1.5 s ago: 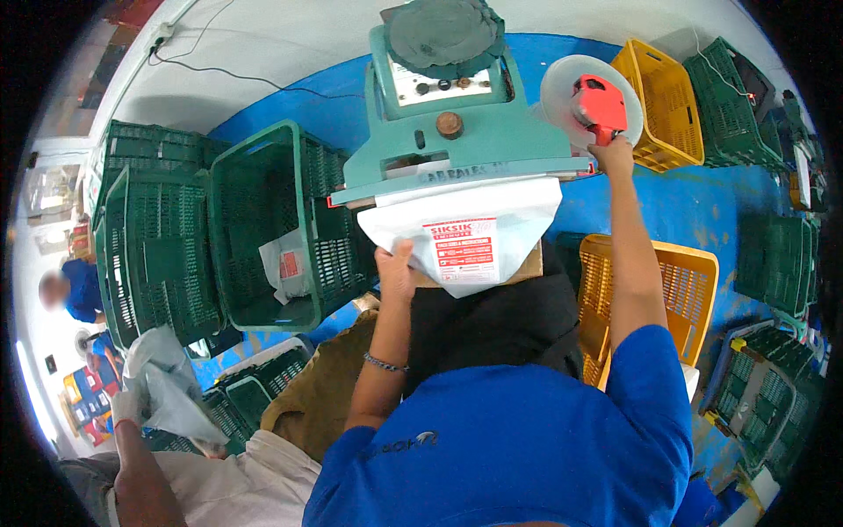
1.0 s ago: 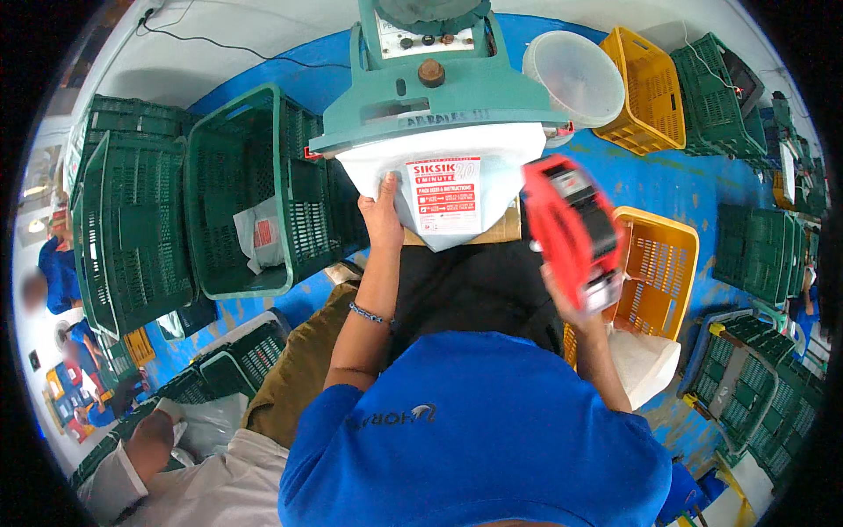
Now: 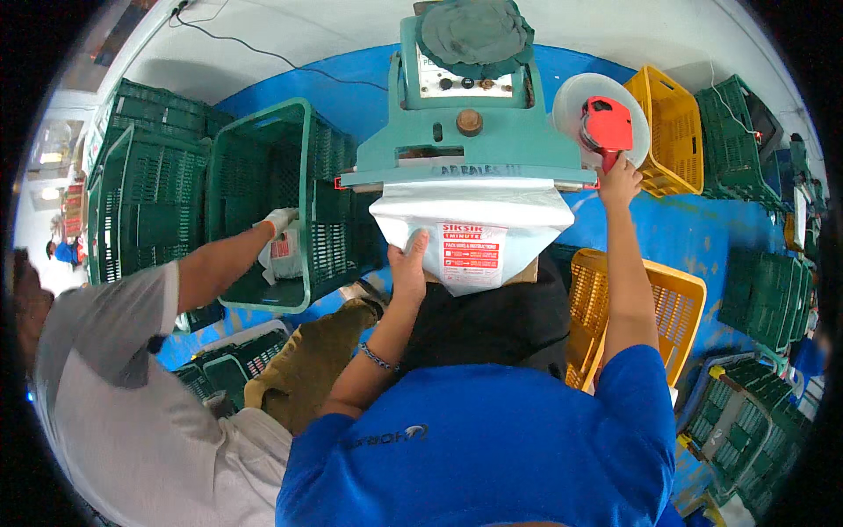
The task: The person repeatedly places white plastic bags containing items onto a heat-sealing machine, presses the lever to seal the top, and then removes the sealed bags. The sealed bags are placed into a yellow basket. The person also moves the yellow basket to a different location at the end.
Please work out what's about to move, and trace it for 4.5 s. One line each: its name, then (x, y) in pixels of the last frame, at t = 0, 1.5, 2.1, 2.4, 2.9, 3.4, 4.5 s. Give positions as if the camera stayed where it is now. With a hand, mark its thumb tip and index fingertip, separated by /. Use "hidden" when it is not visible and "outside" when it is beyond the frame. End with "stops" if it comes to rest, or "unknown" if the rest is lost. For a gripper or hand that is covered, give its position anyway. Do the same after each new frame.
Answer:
white plastic bag with red print: (470, 235) (464, 225) (469, 224) (468, 226) (469, 231) (465, 217) (464, 211)
left hand: (421, 232)/(411, 220) (431, 232)/(415, 217) (437, 232)/(415, 215) (435, 232)/(420, 220) (434, 236)/(421, 225) (456, 255)/(414, 225) (454, 254)/(417, 223)
right hand: (599, 171)/(624, 155) (491, 257)/(510, 225) (494, 255)/(516, 223) (494, 257)/(515, 226) (493, 261)/(514, 228) (492, 252)/(514, 221) (584, 199)/(576, 178)

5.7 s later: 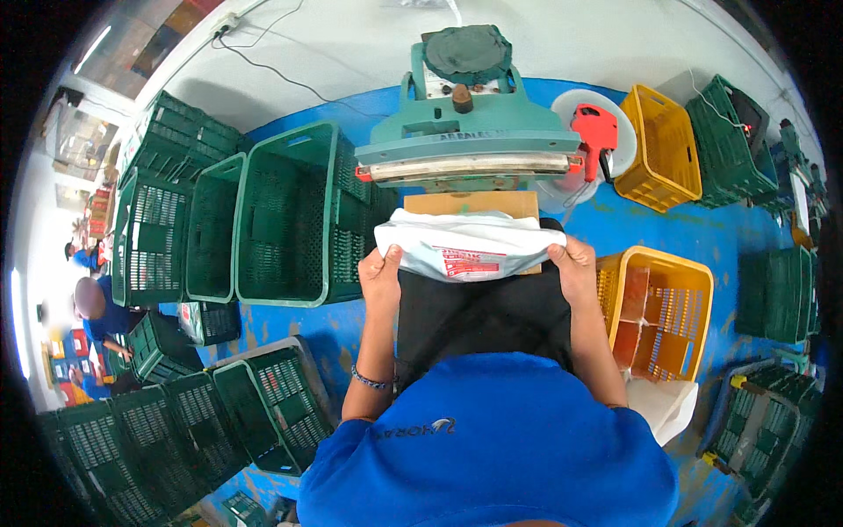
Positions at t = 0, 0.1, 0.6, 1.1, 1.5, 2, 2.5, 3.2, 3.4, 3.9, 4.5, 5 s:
white plastic bag with red print: (469, 246) (456, 244) (244, 216) (296, 256) stops
white plastic bag with red print: (663, 406) (663, 406) (663, 408) (649, 413) (676, 450) (703, 297) (476, 210) (482, 189) (475, 163) (471, 175) (483, 174) (483, 208)
left hand: (395, 243)/(402, 245) (368, 232)/(373, 238) (254, 231)/(256, 227) (236, 273)/(237, 265) (318, 197)/(333, 187) (527, 284)/(566, 269) (403, 174)/(453, 136) (370, 126)/(358, 118) (316, 118)/(304, 112) (381, 143)/(359, 113) (392, 186)/(397, 173) (382, 186)/(383, 183)
right hand: (547, 242)/(537, 233) (561, 245)/(550, 232) (653, 412)/(669, 418) (688, 399)/(685, 400) (746, 436)/(738, 436) unknown

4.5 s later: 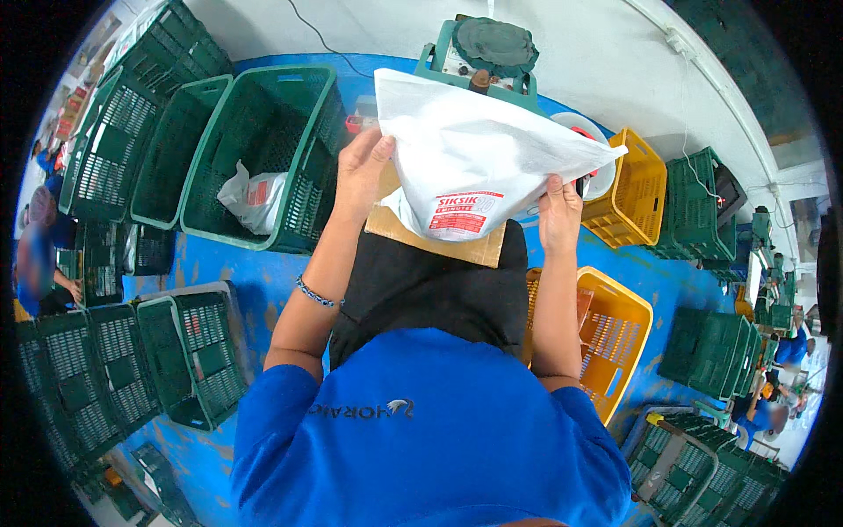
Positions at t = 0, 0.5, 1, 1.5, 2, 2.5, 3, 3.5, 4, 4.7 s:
red price label gun: (584, 142) (584, 142) (584, 142) (584, 142) (584, 142) (584, 142) (584, 142) (579, 160) (569, 270) (590, 237)
white plastic bag with red print: (474, 158) (462, 191) (448, 200) (450, 201) (447, 202) (444, 208) (448, 185) (446, 195) stops
left hand: (391, 139)/(398, 129) (377, 138)/(378, 135) (392, 181)/(391, 182) (391, 145)/(396, 143) (390, 138)/(392, 141) (382, 146)/(390, 153) (385, 148)/(387, 145) stops
right hand: (551, 174)/(546, 162) (546, 175)/(541, 169) (498, 204)/(490, 207) (521, 177)/(513, 174) (519, 169)/(518, 171) (522, 179)/(517, 182) (534, 179)/(531, 181) (560, 184)/(585, 186) (541, 287)/(551, 274) (568, 271)/(579, 261)

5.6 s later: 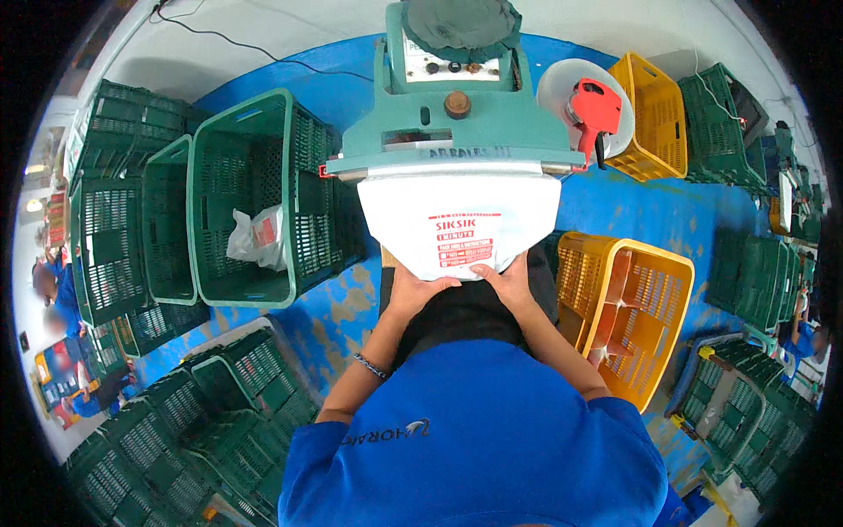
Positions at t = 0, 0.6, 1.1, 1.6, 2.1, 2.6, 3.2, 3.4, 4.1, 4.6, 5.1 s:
white plastic bag with red print: (460, 221) (462, 217) (462, 211) (462, 214) (459, 207) (460, 210) (458, 209) (452, 202) (450, 189) (454, 202) (458, 201)
left hand: (457, 284)/(437, 248) (457, 277)/(441, 250) (453, 273)/(432, 239) (455, 273)/(434, 236) (457, 273)/(433, 238) (459, 275)/(432, 240) (460, 276)/(436, 239) (462, 275)/(438, 239) (456, 269)/(437, 239) (396, 248)/(388, 216) (357, 165)/(368, 155)
right hand: (476, 266)/(505, 226) (473, 268)/(492, 234) (475, 264)/(491, 232) (475, 262)/(490, 229) (474, 267)/(489, 230) (477, 267)/(490, 234) (477, 271)/(494, 230) (493, 273)/(533, 222) (547, 157)/(544, 141) (545, 206)/(533, 197) (536, 200)/(528, 191)

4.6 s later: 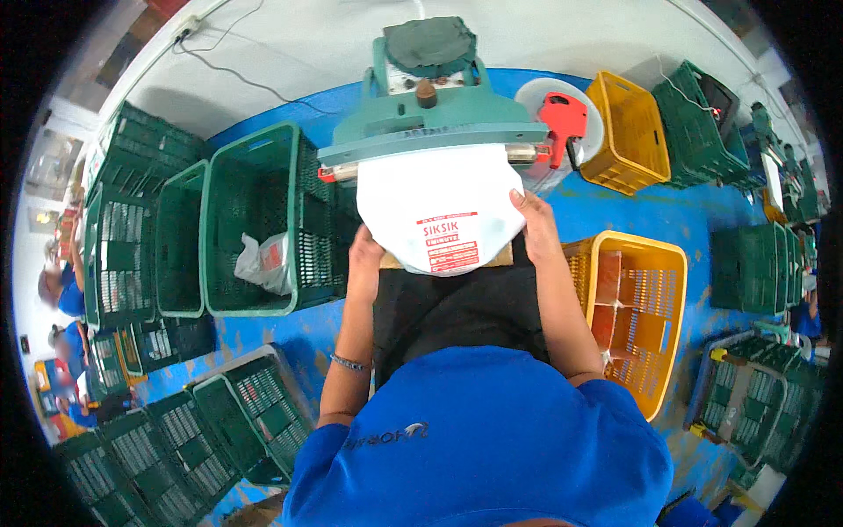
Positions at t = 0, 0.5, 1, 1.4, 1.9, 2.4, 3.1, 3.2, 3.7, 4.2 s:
white plastic bag with red print: (440, 208) (445, 209) (434, 221) (257, 207) (216, 234) (251, 247) stops
white plastic bag with red print: hidden hidden hidden (604, 413) (587, 394) (635, 414) (520, 206) (474, 192) (456, 160) (427, 184)
left hand: (383, 234)/(378, 212) (351, 172)/(361, 165) (373, 247)/(368, 242) (200, 177)/(215, 182) (175, 260)/(173, 262) (524, 297)/(542, 273) (481, 187)/(481, 169) (421, 174)/(419, 158) (346, 125)/(337, 116) (323, 136)/(318, 123)
right hand: (515, 189)/(505, 186) (506, 184)/(500, 182) (509, 224)/(500, 218) (610, 341)/(625, 339) (615, 395)/(612, 397) (679, 418)/(672, 425) (611, 249)/(618, 211) (573, 190)/(587, 174) (557, 144)/(565, 126) (539, 136)/(539, 115)

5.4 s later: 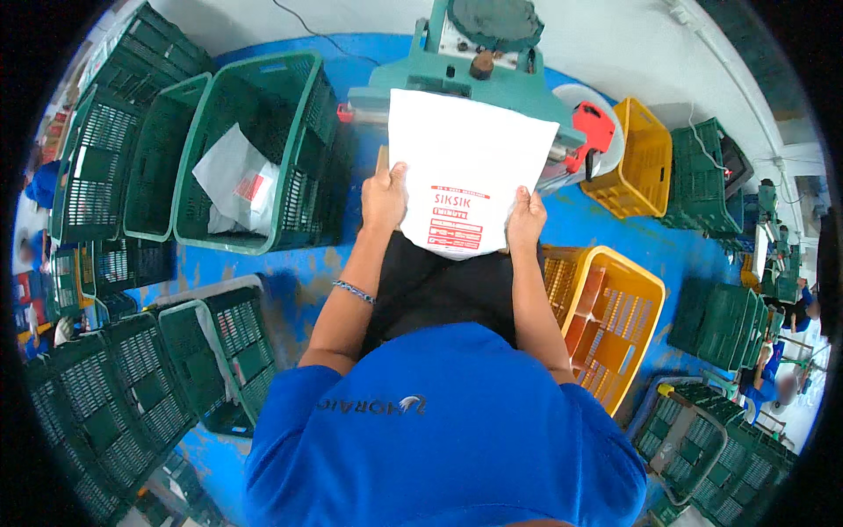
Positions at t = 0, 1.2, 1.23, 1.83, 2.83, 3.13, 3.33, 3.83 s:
white plastic bag with red print: (461, 171) (465, 180) (456, 181) (471, 182) (459, 194) (457, 192) (456, 194) (467, 185)
left hand: (399, 165)/(397, 174) (376, 172)/(378, 171) (378, 171)/(379, 172) (399, 157)/(407, 156) (391, 128)/(391, 128) (390, 126)/(388, 127) (387, 126)/(386, 127) (394, 187)/(398, 181)
right hand: (524, 185)/(517, 189) (528, 195)/(519, 196) (520, 191)/(510, 195) (544, 174)/(536, 175) (532, 159)/(524, 163) (531, 157)/(523, 162) (530, 157)/(521, 163) (536, 211)/(531, 216)

